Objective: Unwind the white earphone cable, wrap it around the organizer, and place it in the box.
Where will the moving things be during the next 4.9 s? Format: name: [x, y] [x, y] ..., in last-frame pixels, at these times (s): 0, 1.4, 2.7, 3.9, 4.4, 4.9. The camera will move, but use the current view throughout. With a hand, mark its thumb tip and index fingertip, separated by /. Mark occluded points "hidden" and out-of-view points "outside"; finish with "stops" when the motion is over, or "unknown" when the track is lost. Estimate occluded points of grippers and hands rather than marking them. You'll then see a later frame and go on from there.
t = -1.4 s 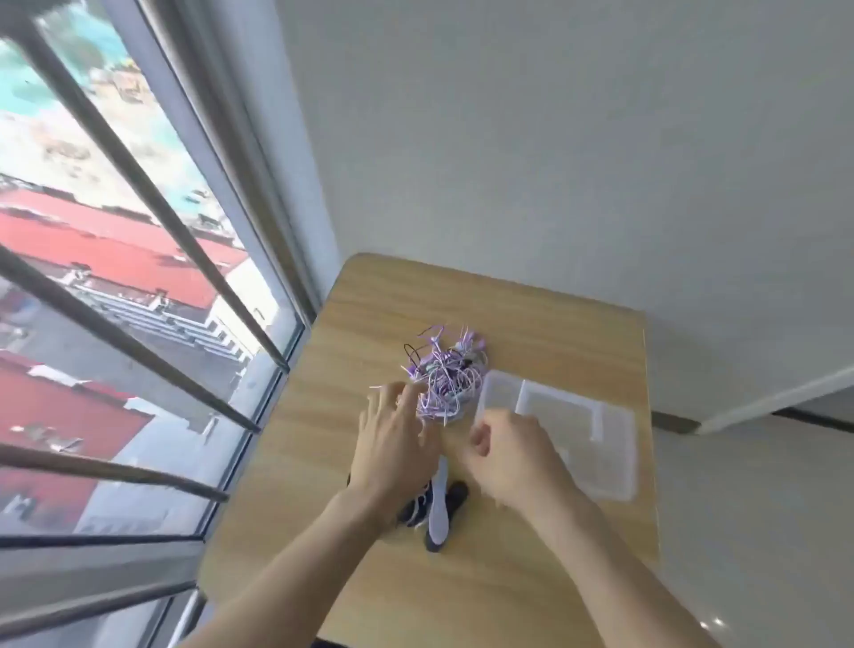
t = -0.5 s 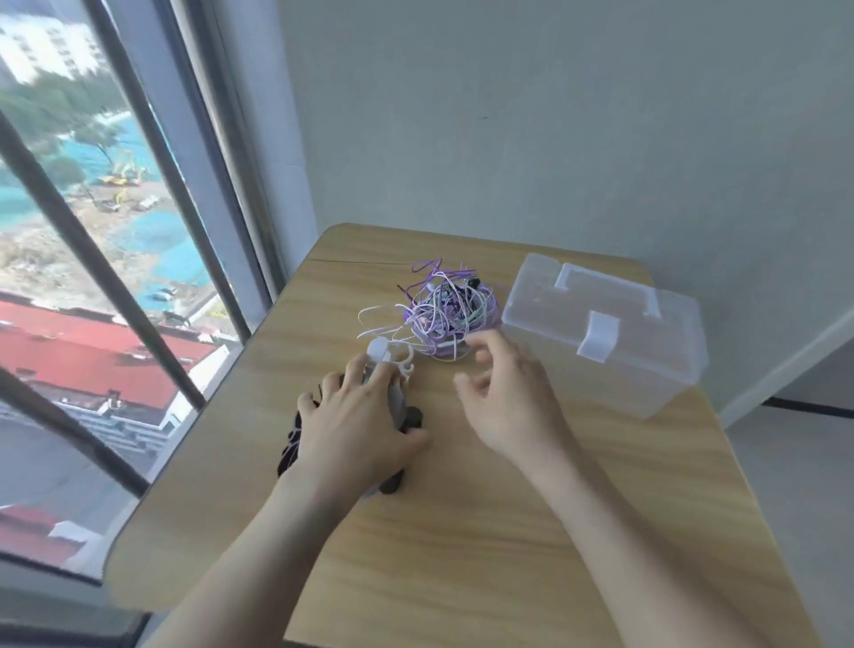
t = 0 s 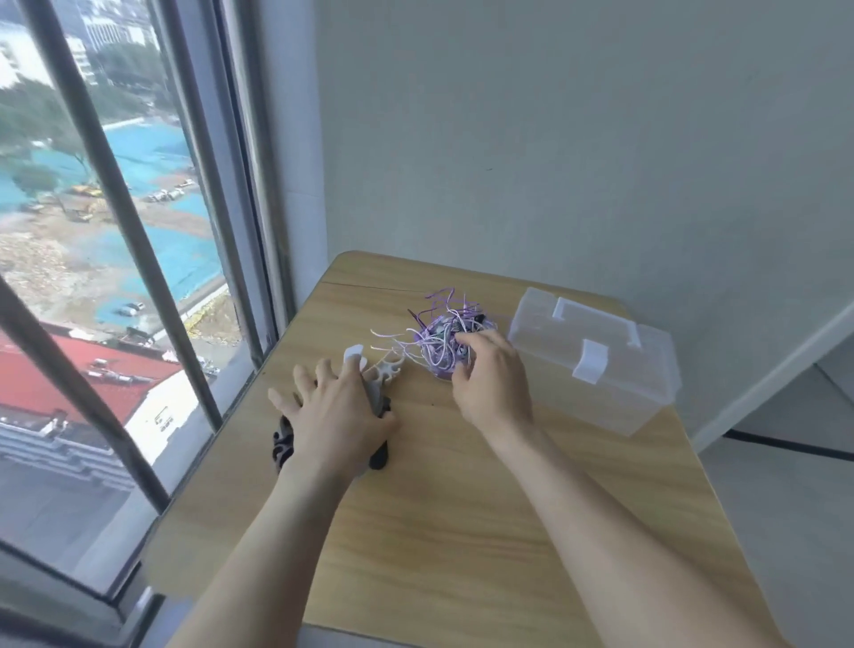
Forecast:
pile of black, grey and white cable organizers: [344, 412] [360, 443] stops
tangled bundle of purple, white and black earphones: [446, 334] [492, 413] [504, 423] [501, 440] [506, 433] [504, 428]
white earphone cable: hidden hidden hidden [554, 436] [605, 423] [587, 421]
left hand: [389, 411]/[359, 360] [376, 339]/[380, 346] [484, 417]/[480, 381] [450, 378]/[443, 390] [381, 352]/[367, 354] [561, 468]/[547, 464]
right hand: [464, 363]/[458, 336] [594, 422]/[589, 426] [563, 427]/[542, 447] [568, 437]/[557, 448] [647, 417]/[624, 422] [613, 420]/[587, 423]

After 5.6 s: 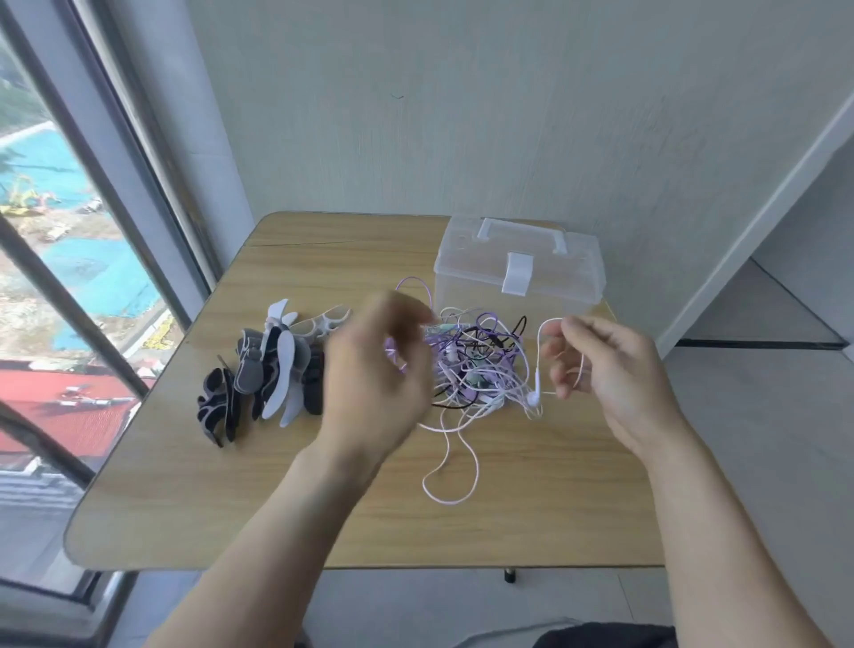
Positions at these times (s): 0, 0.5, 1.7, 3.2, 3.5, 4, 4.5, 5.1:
tangled bundle of purple, white and black earphones: [467, 361] [470, 364] [445, 387] [433, 397] [409, 386] [408, 393] [430, 406] [455, 390]
white earphone cable: [547, 334] [575, 335] [491, 289] [511, 287] [551, 263] [585, 248] [489, 271] [510, 292]
left hand: [410, 344]/[430, 321] [433, 321]/[442, 342] [356, 268]/[347, 338] [335, 310]/[308, 277] [530, 421]/[528, 362] [485, 354]/[486, 358] [463, 353]/[472, 349] [436, 317]/[444, 299]
right hand: [565, 323]/[543, 336] [593, 323]/[577, 332] [596, 286]/[576, 310] [657, 270]/[604, 330] [579, 275]/[572, 337] [675, 261]/[651, 297] [472, 350]/[471, 346] [530, 286]/[528, 288]

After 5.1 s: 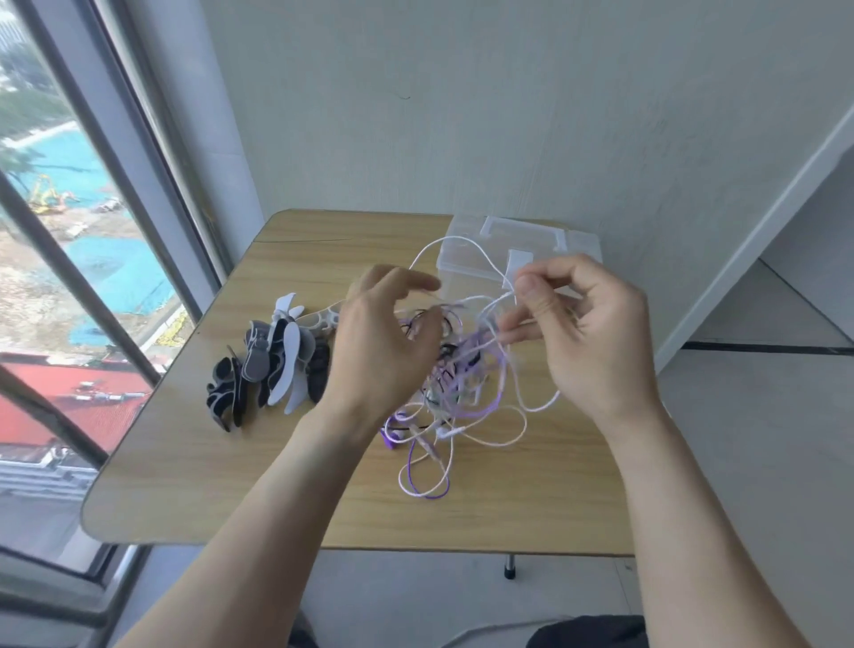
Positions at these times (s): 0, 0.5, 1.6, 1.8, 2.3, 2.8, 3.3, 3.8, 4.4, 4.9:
tangled bundle of purple, white and black earphones: [450, 378] [480, 412] [447, 408] [448, 418] [446, 394] [430, 376] [434, 378] [424, 370] [462, 398] [473, 402]
white earphone cable: [504, 285] [515, 290] [502, 309] [491, 304] [494, 308] [498, 351] [500, 323] [510, 305] [502, 296] [548, 312]
left hand: [435, 309]/[443, 292] [489, 340]/[495, 305] [445, 343]/[460, 337] [438, 363]/[471, 354] [454, 340]/[452, 316] [428, 352]/[416, 310] [433, 359]/[426, 332] [400, 318]/[400, 298] [475, 340]/[473, 339] [478, 356]/[483, 339]
right hand: [524, 278]/[521, 280] [529, 277]/[523, 280] [507, 295]/[502, 313] [427, 373]/[461, 349] [500, 303]/[487, 328] [502, 360]/[519, 378] [493, 311]/[474, 359] [538, 292]/[513, 321] [509, 281]/[479, 308] [606, 251]/[563, 285]

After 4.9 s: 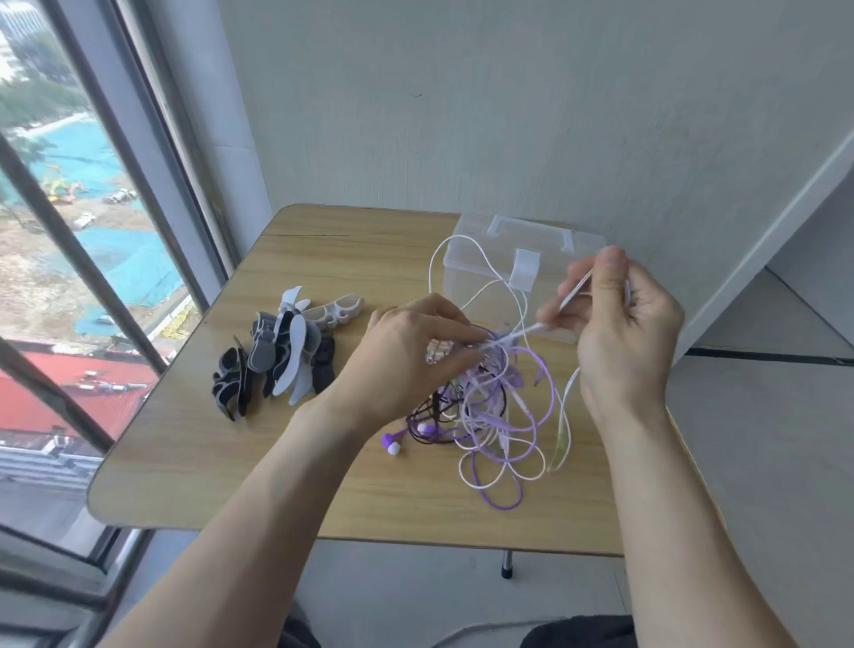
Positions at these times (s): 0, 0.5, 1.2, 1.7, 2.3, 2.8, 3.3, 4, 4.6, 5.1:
tangled bundle of purple, white and black earphones: [476, 398] [480, 419] [479, 403] [479, 393] [463, 394] [461, 392] [476, 394] [489, 400] [480, 387] [468, 398]
white earphone cable: [554, 310] [518, 348] [515, 330] [515, 322] [507, 334] [512, 327] [514, 324] [526, 326] [521, 317] [508, 326]
left hand: [483, 353]/[488, 336] [454, 387]/[470, 363] [461, 372]/[472, 346] [462, 364]/[450, 376] [455, 359]/[447, 386] [450, 358]/[450, 358] [475, 361]/[475, 328] [480, 361]/[486, 348] [475, 360]/[470, 375] [470, 349]/[441, 389]
right hand: [614, 251]/[570, 284] [477, 384]/[494, 373] [481, 341]/[493, 355] [495, 327]/[499, 340] [477, 338]/[476, 355] [486, 330]/[490, 346] [489, 328]/[488, 342] [500, 324]/[500, 340] [506, 314]/[500, 330] [477, 329]/[478, 344]

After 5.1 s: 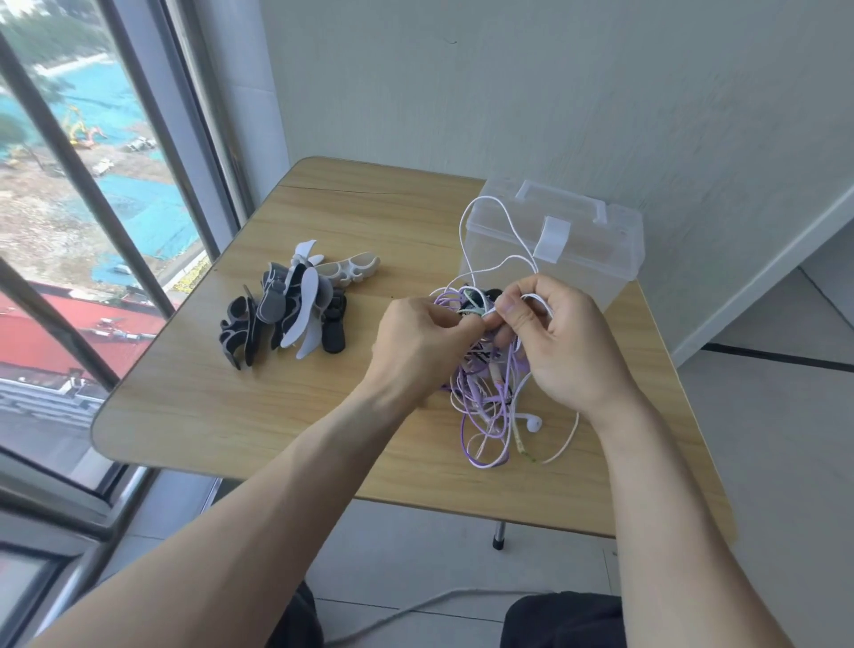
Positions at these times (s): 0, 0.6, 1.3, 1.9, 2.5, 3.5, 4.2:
tangled bundle of purple, white and black earphones: [482, 366] [489, 357] [476, 363] [486, 366] [478, 369] [466, 362] [462, 359]
white earphone cable: [532, 294] [540, 291] [533, 294] [532, 314] [531, 314] [521, 302] [516, 309]
left hand: [490, 314]/[454, 355] [482, 321]/[481, 336] [469, 310]/[475, 332] [483, 309]/[486, 332] [469, 314]/[470, 338] [456, 304]/[451, 336] [464, 309]/[460, 334]
right hand: [498, 295]/[498, 311] [529, 281]/[519, 297] [479, 292]/[498, 292] [486, 326]/[493, 308] [477, 330]/[494, 313] [482, 296]/[491, 305] [479, 314]/[481, 321]

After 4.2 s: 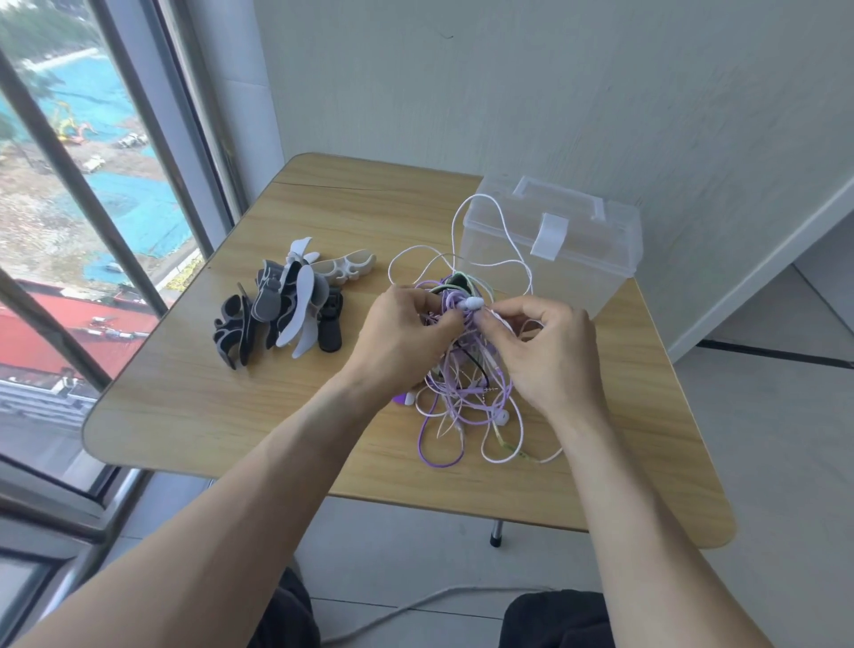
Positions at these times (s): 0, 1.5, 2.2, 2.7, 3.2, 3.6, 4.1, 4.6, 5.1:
tangled bundle of purple, white and black earphones: [460, 358] [458, 357] [464, 362] [472, 361] [409, 278] [415, 294] [397, 300] [392, 302] [395, 312]
white earphone cable: [515, 307] [505, 299] [514, 290] [545, 269] [554, 345] [582, 289] [652, 315] [648, 324] [583, 324]
left hand: [463, 307]/[459, 332] [458, 298]/[428, 273] [461, 314]/[473, 280] [504, 349]/[487, 307] [397, 287]/[409, 253] [433, 281]/[427, 223] [560, 359]/[545, 355] [500, 324]/[498, 308] [489, 308]/[480, 314]
right hand: [478, 312]/[480, 319] [476, 289]/[470, 304] [492, 284]/[483, 305] [541, 268]/[530, 284] [521, 357]/[547, 327] [572, 280]/[563, 302] [687, 267]/[693, 291] [639, 281]/[664, 317] [589, 293]/[597, 318]

